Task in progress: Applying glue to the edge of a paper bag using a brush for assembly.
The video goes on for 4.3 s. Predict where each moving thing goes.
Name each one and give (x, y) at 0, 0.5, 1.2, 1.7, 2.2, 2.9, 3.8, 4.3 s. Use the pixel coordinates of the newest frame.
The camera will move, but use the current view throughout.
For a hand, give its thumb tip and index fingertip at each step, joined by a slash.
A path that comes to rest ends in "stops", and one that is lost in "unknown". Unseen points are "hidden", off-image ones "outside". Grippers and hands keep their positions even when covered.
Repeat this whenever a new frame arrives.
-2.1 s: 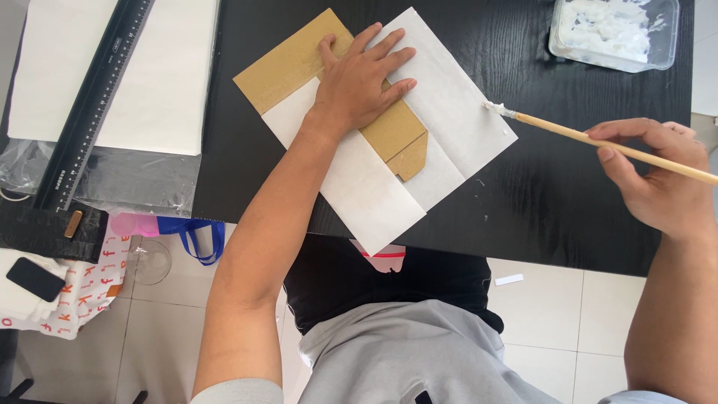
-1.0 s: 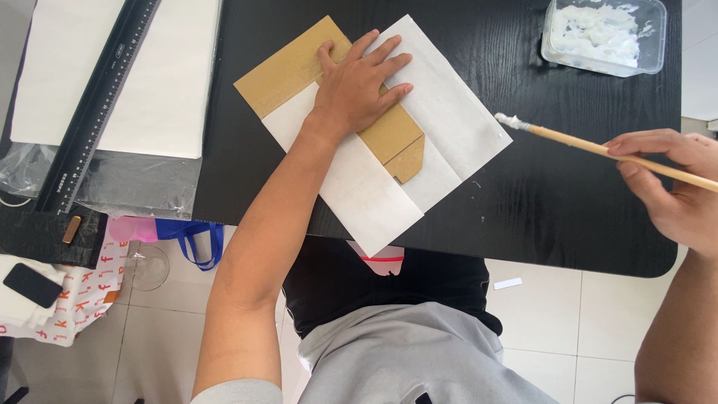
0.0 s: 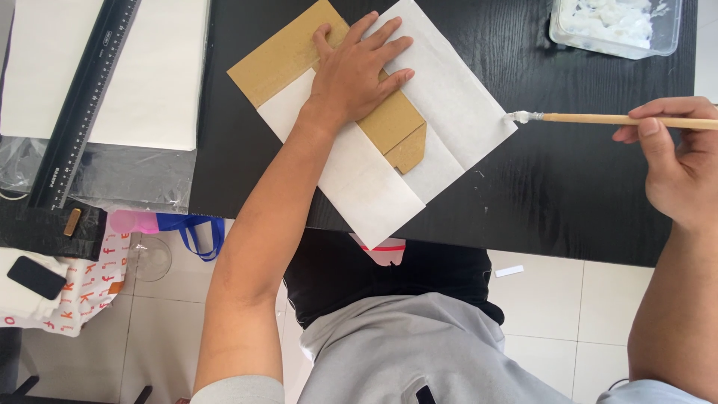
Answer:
right hand: (642, 114)/(636, 108) (656, 116)/(648, 111) (652, 119)/(648, 114) (638, 119)/(650, 109) (641, 112)/(640, 106) (662, 111)/(645, 110) (645, 114)/(644, 109) (649, 113)/(646, 108)

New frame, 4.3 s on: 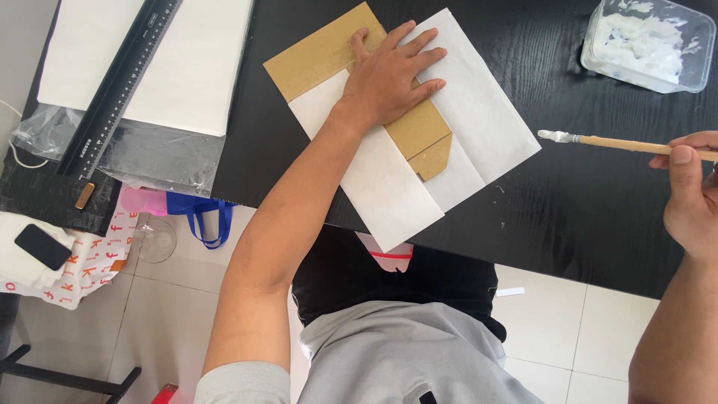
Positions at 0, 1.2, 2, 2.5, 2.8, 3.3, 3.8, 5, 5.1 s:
wooden-handled glue brush: (665, 149) (665, 149) (659, 154) (662, 151) (674, 153) (666, 152) (663, 160) (675, 145) (678, 142)
right hand: (678, 145)/(675, 140) (672, 145)/(668, 140) (645, 142)/(642, 144) (649, 139)/(642, 143) (673, 142)/(666, 145) (661, 144)/(661, 140) (651, 149)/(650, 151) (656, 136)/(659, 133) (660, 132)/(662, 129)

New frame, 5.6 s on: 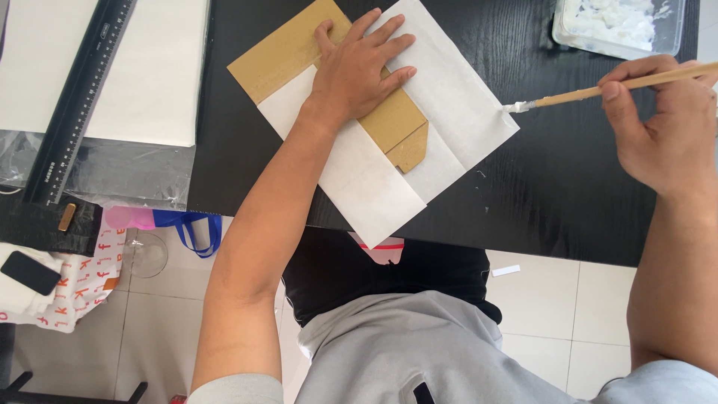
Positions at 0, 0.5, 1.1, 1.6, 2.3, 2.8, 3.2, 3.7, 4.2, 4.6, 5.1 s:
wooden-handled glue brush: (626, 85) (617, 82) (632, 83) (641, 85) (636, 81) (624, 87) (623, 87) (623, 86) (620, 93) stops
right hand: (605, 80)/(609, 84) (596, 75)/(600, 83) (612, 76)/(616, 78) (641, 78)/(639, 70) (626, 73)/(622, 67) (592, 80)/(601, 79) (596, 78)/(612, 72) (602, 78)/(612, 72) (597, 90)/(600, 87) (584, 94)/(591, 87) (584, 90)/(587, 86)

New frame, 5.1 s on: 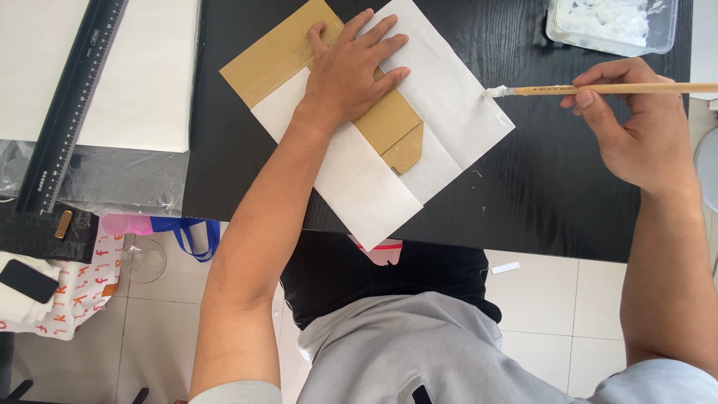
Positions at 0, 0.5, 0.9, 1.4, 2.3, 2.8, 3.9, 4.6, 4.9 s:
wooden-handled glue brush: (610, 89) (609, 89) (610, 91) (614, 94) (625, 89) (621, 102) (635, 104) (628, 111) (634, 108)
right hand: (579, 87)/(582, 83) (575, 85)/(578, 84) (577, 86)/(578, 87) (586, 89)/(584, 90) (610, 79)/(608, 82) (607, 96)/(599, 97) (627, 96)/(620, 96) (613, 106)/(606, 106) (617, 101)/(613, 102)

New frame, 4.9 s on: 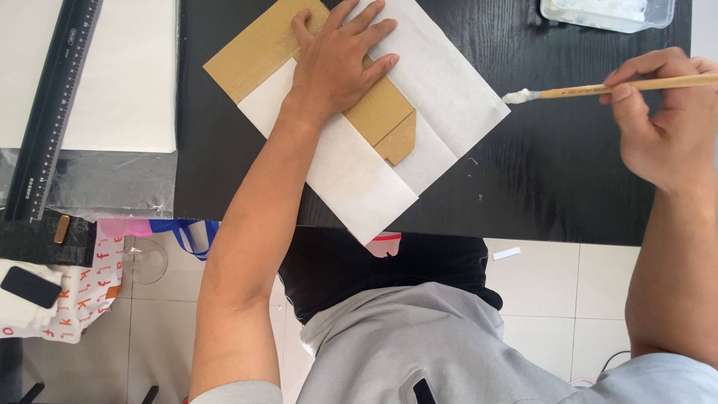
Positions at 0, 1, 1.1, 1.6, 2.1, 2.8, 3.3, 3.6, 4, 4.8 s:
wooden-handled glue brush: (632, 86) (627, 84) (630, 86) (627, 96) (622, 108) (630, 99) (617, 96) (619, 103) (616, 98) (607, 72)
right hand: (614, 79)/(610, 80) (609, 81)/(600, 81) (612, 83)/(602, 84) (597, 87)/(598, 88) (594, 100)/(595, 102) (598, 90)/(600, 88) (586, 89)/(592, 86) (590, 99)/(595, 96) (590, 95)/(591, 94) (584, 69)/(581, 70)

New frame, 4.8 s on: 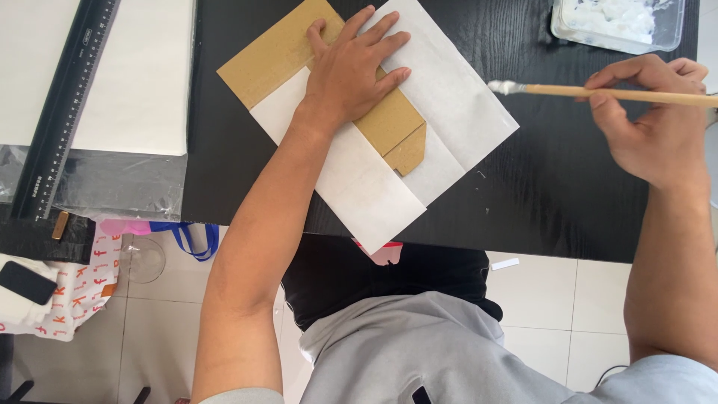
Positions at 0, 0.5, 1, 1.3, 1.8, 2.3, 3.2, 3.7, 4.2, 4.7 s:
wooden-handled glue brush: (619, 94) (597, 114) (605, 120) (600, 117) (597, 129) (622, 96) (623, 114) (654, 71) outside outside
right hand: (596, 90)/(593, 91) (554, 100)/(562, 95) (570, 114)/(578, 110) (557, 106)/(564, 97) (554, 120)/(561, 111) (598, 89)/(611, 84) (591, 108)/(596, 109) (640, 62)/(645, 60) outside outside

